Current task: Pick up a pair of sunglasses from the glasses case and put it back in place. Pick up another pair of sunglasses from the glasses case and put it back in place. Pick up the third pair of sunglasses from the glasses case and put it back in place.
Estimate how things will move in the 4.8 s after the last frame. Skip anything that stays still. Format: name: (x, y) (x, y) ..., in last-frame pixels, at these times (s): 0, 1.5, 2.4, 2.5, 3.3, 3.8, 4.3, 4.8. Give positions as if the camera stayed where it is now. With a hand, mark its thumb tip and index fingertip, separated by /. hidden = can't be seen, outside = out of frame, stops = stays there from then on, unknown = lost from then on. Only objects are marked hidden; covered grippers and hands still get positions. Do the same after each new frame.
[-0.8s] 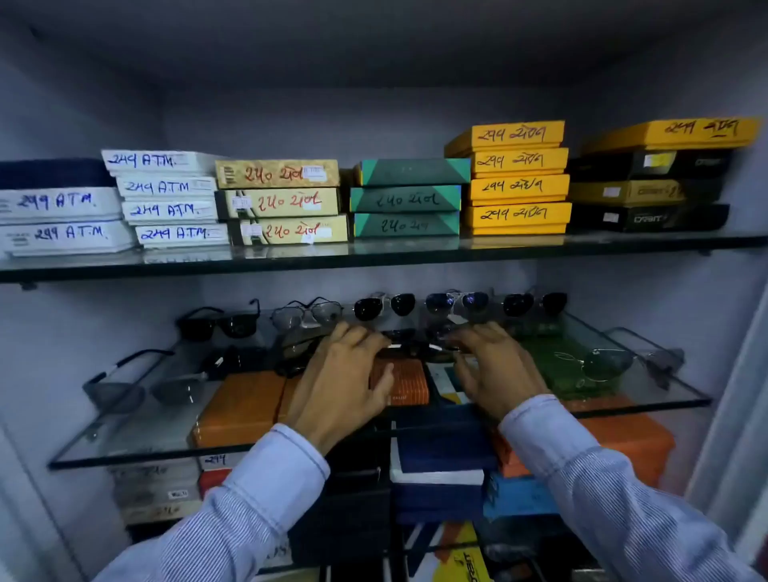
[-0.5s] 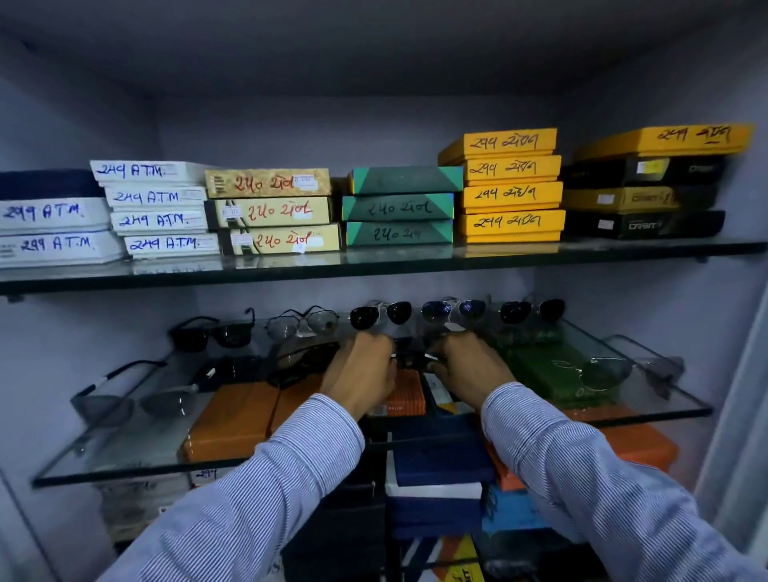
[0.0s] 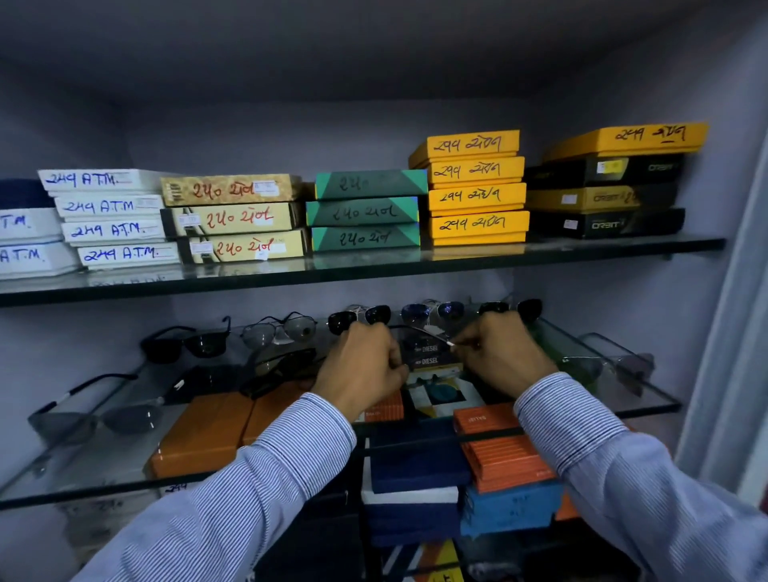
black sunglasses: (428, 344) (512, 372) stops
thin wire-frame glasses: hidden (345, 356) (351, 361) (355, 374) (356, 400) stops
brown-lens thick-frame sunglasses: (278, 372) hidden hidden hidden hidden (283, 364) (288, 360) (261, 359)
left hand: (403, 369)/(399, 368) (322, 364)/(317, 354) (310, 365)/(316, 360) (306, 363)/(311, 360) (321, 381)/(315, 380) (259, 366)/(260, 348) (279, 376)/(269, 356) (239, 359)/(236, 338)
right hand: (456, 348)/(449, 343) (377, 354)/(371, 345) (366, 350)/(360, 336) (379, 347)/(374, 333) (416, 372)/(427, 346) (313, 356)/(312, 348) (284, 368)/(288, 349) (294, 346)/(284, 332)

